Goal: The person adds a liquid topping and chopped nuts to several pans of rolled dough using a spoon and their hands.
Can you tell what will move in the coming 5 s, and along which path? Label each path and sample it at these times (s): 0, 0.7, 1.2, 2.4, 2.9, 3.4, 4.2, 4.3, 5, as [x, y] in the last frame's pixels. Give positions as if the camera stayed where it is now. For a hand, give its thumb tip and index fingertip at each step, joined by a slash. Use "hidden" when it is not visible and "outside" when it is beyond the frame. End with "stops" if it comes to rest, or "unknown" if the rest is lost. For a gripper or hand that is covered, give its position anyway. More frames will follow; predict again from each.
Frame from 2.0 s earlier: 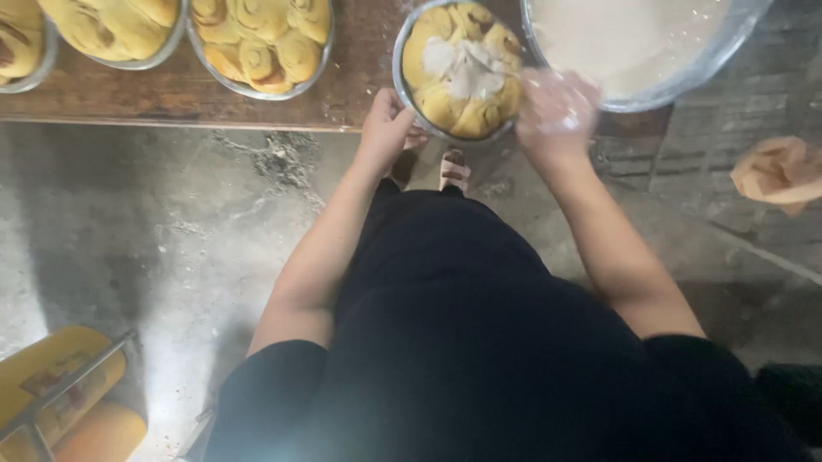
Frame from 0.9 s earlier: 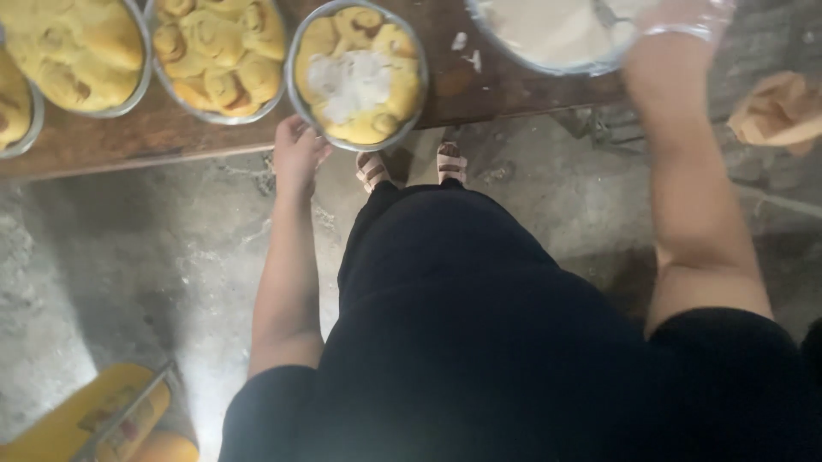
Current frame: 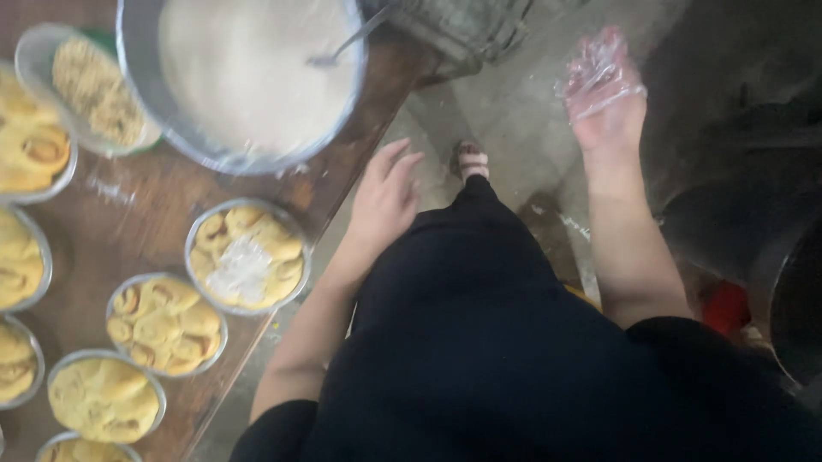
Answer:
crumpled brown paper sheet: hidden outside outside [526, 57] [467, 83] [446, 103] [402, 99] [408, 87] [452, 38]
left hand: [415, 185]/[417, 154] outside outside [484, 98]/[462, 52] [365, 131]/[369, 105] [385, 182]/[353, 162] [377, 195]/[379, 197] [390, 181]/[392, 197] [443, 82]/[408, 47]
right hand: [623, 46]/[608, 33] [633, 25]/[632, 7] [614, 10]/[599, 8] [552, 53]/[536, 32] [565, 36]/[553, 21] [517, 26]/[498, 2] outside outside outside

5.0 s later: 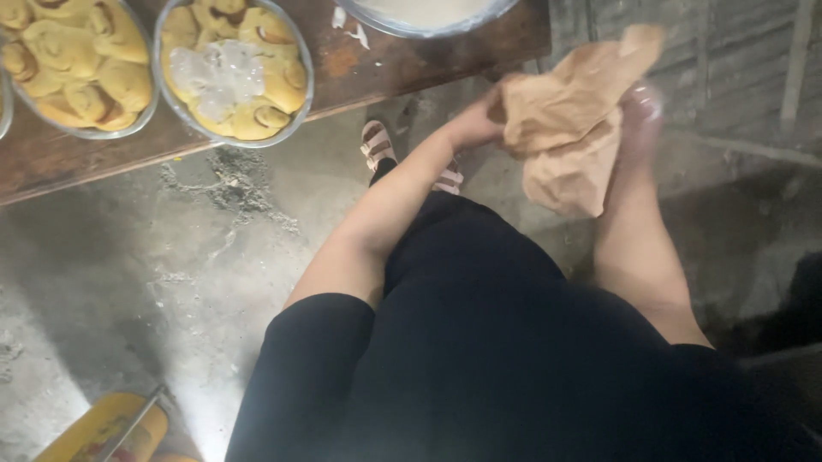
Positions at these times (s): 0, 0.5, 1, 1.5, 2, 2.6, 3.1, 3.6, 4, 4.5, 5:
crumpled brown paper sheet: [574, 115] [528, 81] [500, 48] [546, 14] [569, 32] [549, 50] [523, 13] [505, 11] [469, 25] [489, 33] [489, 33]
large metal bowl of icing: [430, 10] [430, 10] [430, 10] [430, 10] [430, 10] outside outside outside outside outside outside
left hand: [521, 132]/[520, 77] [378, 105]/[387, 94] [363, 105]/[357, 85] [435, 45]/[412, 28] [545, 57]/[571, 9] [540, 53]/[506, 35] [531, 7]/outside outside [413, 11]/outside outside [392, 28]/[391, 24]
right hand: [633, 77]/[614, 62] outside outside outside outside outside outside outside outside outside outside

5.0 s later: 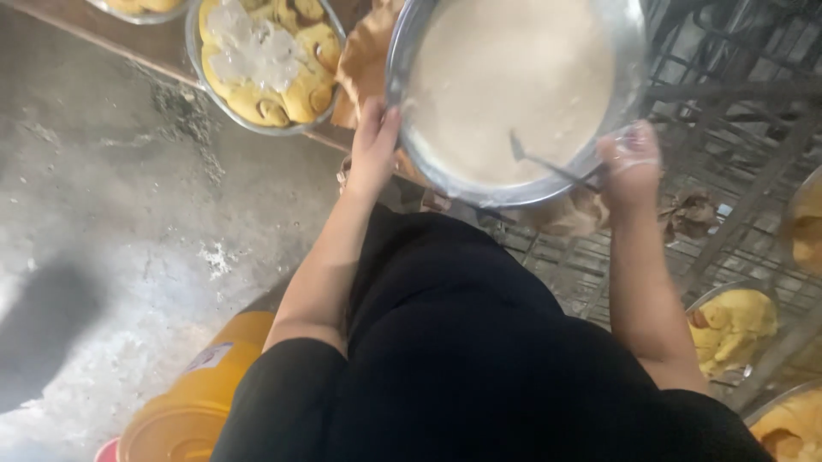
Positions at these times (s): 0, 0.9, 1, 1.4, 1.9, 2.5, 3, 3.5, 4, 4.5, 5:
round pan of rolls with white topping: [267, 58] [267, 58] [267, 58] [267, 58] [267, 58] [304, 100] [276, 139] [288, 149] [397, 151] [459, 187] [459, 187]
crumpled brown paper sheet: [369, 71] [439, 182] [437, 191] [411, 206] [366, 94] [429, 156] [436, 137] [427, 147] [495, 246] stops
large metal bowl of icing: [516, 85] [555, 203] stops
left hand: [398, 108]/[400, 103] [393, 162]/[401, 154] [396, 167]/[403, 159] [343, 130]/[345, 89] [366, 160]/[380, 130] [291, 163]/[289, 153] [244, 189]/[243, 170] [239, 193]/[237, 181] [325, 156]/[326, 151] [367, 203]/[371, 196] [491, 224]/[490, 220]
right hand: [602, 141]/[616, 129] [566, 196]/[563, 192] [538, 191]/[538, 176] [507, 200]/[501, 184] [386, 177]/[389, 147] [391, 122]/[404, 79] [373, 144]/[371, 109] [389, 92]/[403, 63] [479, 259]/[483, 247] unknown

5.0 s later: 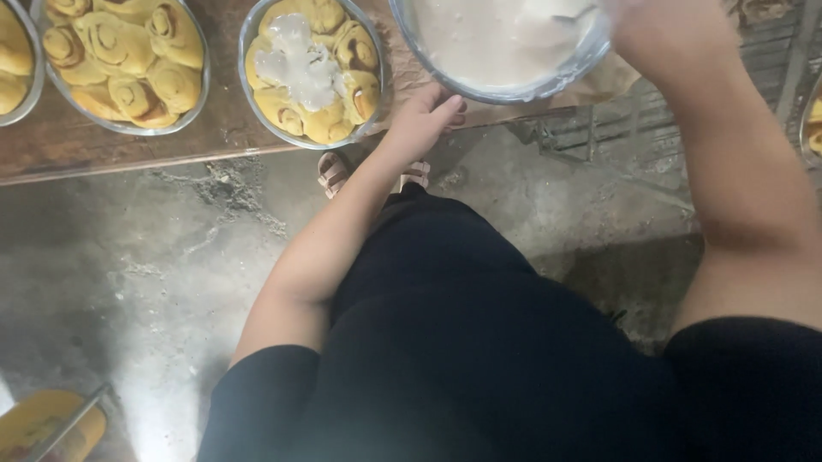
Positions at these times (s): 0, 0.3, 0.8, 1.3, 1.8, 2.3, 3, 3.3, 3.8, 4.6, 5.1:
round pan of rolls with white topping: [313, 71] [313, 71] [261, 79] [215, 86] [199, 74] [242, 166] [333, 231] [237, 158] [183, 209] [105, 267] [105, 267]
metal spoon: hidden [545, 42] [436, 80] [340, 56] [246, 66] [277, 162] [380, 212] [311, 131] [317, 142] [343, 102] [320, 92]
left hand: [457, 103]/[462, 101] [401, 153]/[408, 147] [318, 146]/[316, 136] [308, 126]/[306, 111] [299, 95]/[307, 87] [338, 136]/[334, 115] [355, 137]/[365, 131] [328, 126]/[326, 108] [315, 131]/[317, 113] [316, 140]/[321, 129] [311, 140]/[316, 134]

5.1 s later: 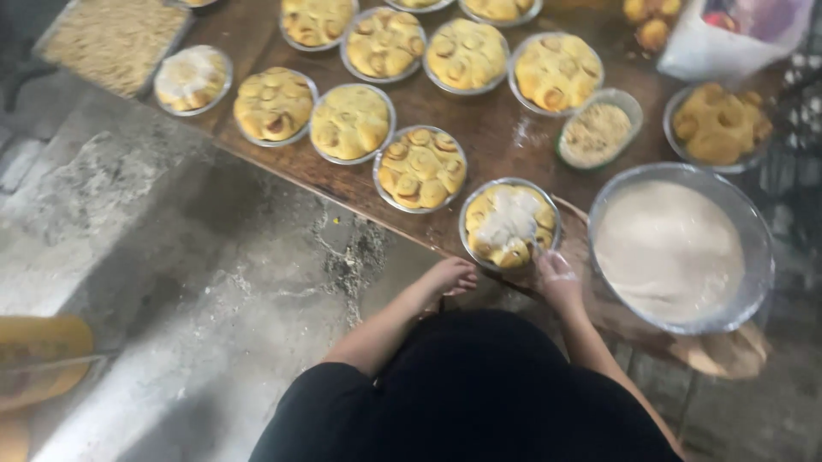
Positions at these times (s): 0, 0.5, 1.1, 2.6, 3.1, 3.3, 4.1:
round pan of rolls with white topping: [510, 225] [510, 225] [492, 246] [496, 254] [491, 256] [499, 258] [506, 256]
metal spoon: [534, 249] [540, 293] [503, 257] [506, 279] [579, 313] [590, 324] [525, 278]
right hand: [543, 259]/[549, 252] [543, 305]/[542, 304] [517, 272]/[513, 261] [529, 297]/[523, 294] [582, 338]/[575, 320] [612, 348]/[606, 337] [536, 296]/[528, 285]

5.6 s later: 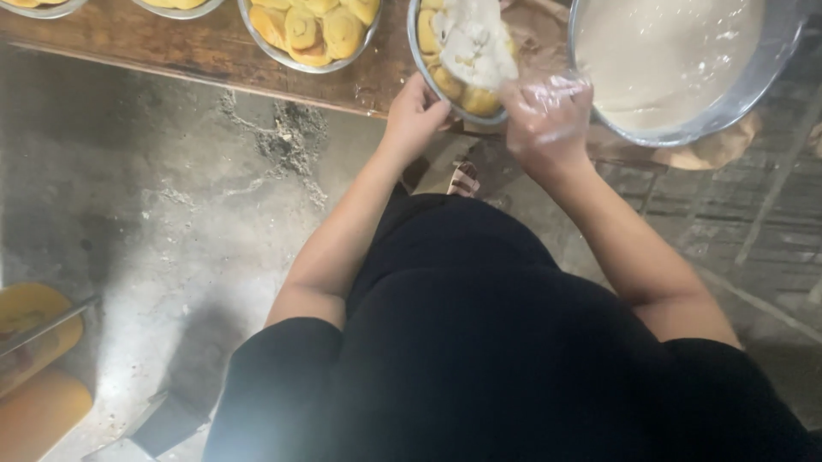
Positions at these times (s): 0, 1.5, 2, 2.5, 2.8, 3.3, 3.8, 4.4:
round pan of rolls with white topping: [465, 50] [462, 66] [460, 67] [435, 67] [433, 61] [445, 64] [442, 65] [441, 76]
metal spoon: [495, 85] [491, 60] [527, 77] [593, 75] [570, 73] [486, 63] [478, 91] [474, 133]
left hand: [450, 103]/[446, 86] [425, 99]/[428, 90] [421, 89]/[424, 83] [370, 89]/[362, 69] [396, 111]/[392, 103] [414, 97]/[415, 80] [407, 82]/[406, 78] [392, 86]/[393, 80]
right hand: [527, 101]/[514, 92] [521, 73]/[510, 61] [541, 99]/[524, 83] [621, 108]/[614, 96] [590, 95]/[580, 93] [509, 78]/[494, 72] [515, 118]/[497, 108] [515, 157]/[507, 145]

